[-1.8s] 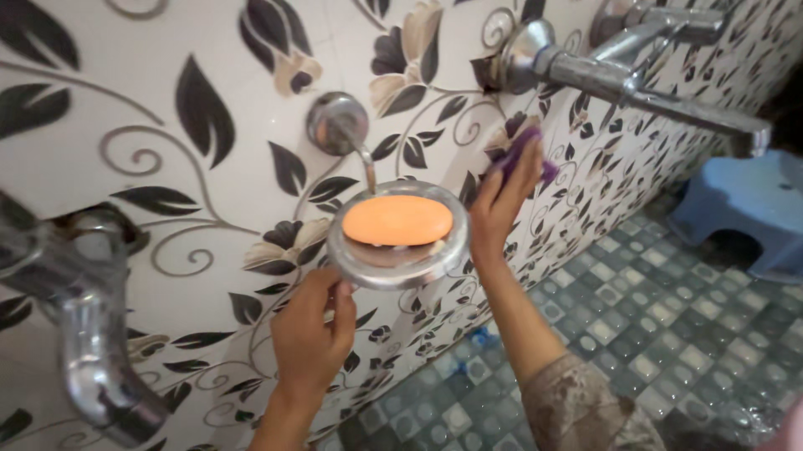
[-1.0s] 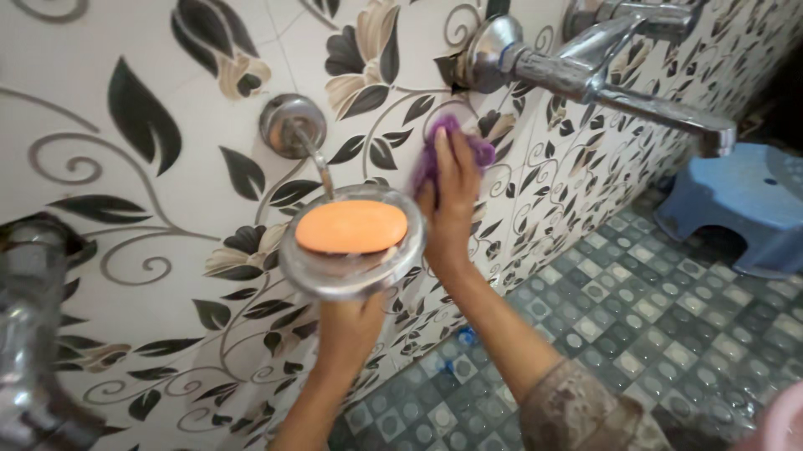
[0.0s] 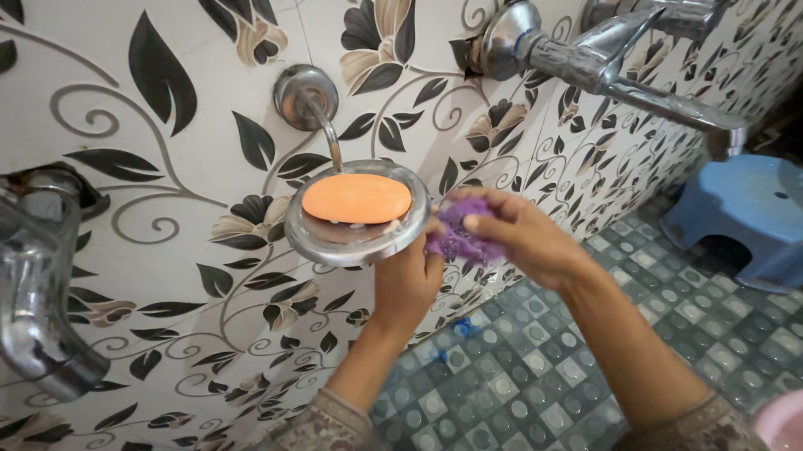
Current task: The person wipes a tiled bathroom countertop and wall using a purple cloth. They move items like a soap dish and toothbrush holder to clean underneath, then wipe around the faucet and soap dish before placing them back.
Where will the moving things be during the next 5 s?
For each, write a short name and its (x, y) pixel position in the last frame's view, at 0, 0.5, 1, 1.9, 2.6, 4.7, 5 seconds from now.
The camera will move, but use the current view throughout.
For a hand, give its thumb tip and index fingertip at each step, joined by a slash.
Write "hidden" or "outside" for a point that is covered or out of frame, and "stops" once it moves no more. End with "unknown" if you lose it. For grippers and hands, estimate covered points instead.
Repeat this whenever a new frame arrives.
purple cloth: (467, 232) (473, 205) (484, 124) (535, 126) (446, 140) hidden (452, 189)
left hand: (438, 247)/(440, 226) (452, 220)/(436, 210) (407, 238)/(399, 233) (356, 286)/(356, 272) (355, 277)/(359, 264) (285, 277)/(279, 262) (289, 278)/(282, 266)
right hand: (466, 221)/(451, 198) (469, 210)/(470, 168) (473, 118)/(498, 104) (520, 119)/(542, 111) (455, 136)/(461, 117) (396, 231)/(408, 214) (435, 205)/(456, 187)

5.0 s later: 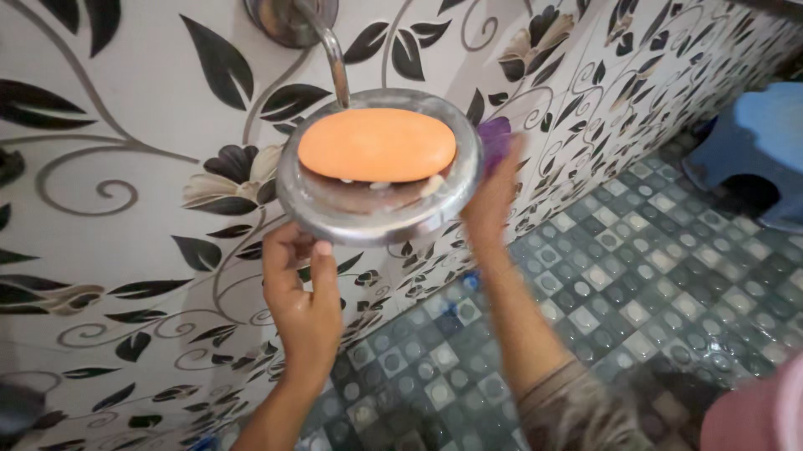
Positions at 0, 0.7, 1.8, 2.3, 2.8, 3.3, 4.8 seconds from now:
purple cloth: (493, 143) (472, 175) (384, 272) (441, 234) (517, 181) (462, 249) (472, 283)
left hand: (326, 247)/(316, 232) (323, 255)/(306, 232) (340, 245)/(334, 233) (339, 245)/(332, 230) (408, 267)/(405, 257) (441, 252)/(446, 237) (340, 330)/(330, 321)
right hand: (474, 162)/(497, 140) (453, 186)/(483, 162) (415, 254)/(417, 241) (439, 246)/(460, 223) (512, 184)/(536, 169) (496, 254)/(480, 227) (463, 290)/(491, 267)

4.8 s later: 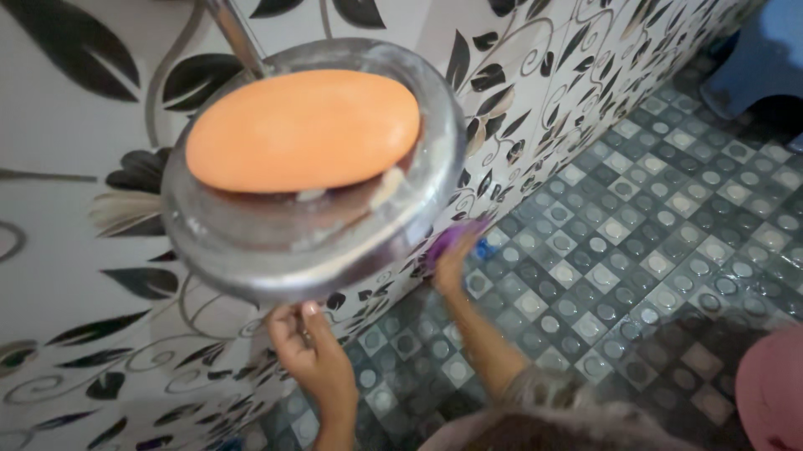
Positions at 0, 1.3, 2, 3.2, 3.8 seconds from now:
purple cloth: (454, 241) (528, 149) (504, 127) (379, 283) (452, 221)
left hand: (311, 314)/(300, 305) (305, 353)/(285, 345) (316, 362)/(292, 348) (267, 338)/(244, 328) (301, 327)/(276, 318)
right hand: (446, 249)/(472, 223) (509, 165)/(534, 141) (426, 189)/(458, 166) (338, 285)/(367, 250) (441, 229)/(469, 207)

